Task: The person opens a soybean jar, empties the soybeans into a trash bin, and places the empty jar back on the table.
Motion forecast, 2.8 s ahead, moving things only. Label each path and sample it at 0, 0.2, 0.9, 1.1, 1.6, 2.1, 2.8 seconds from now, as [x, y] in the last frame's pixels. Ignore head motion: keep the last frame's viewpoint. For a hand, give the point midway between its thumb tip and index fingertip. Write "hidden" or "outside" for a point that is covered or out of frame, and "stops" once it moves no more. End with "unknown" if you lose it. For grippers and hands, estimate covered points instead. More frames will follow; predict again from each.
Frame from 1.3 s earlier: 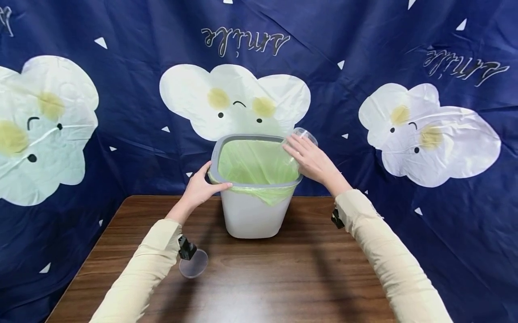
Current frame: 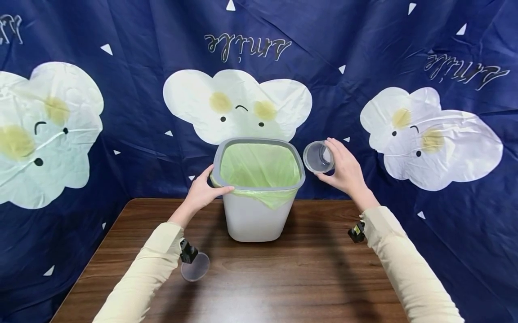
clear plastic jar: [320, 157] [323, 160] [337, 190] [336, 202] [328, 220] [323, 237] hidden
right hand: [315, 158] [319, 161] [331, 190] [331, 202] [324, 220] [319, 235] unknown

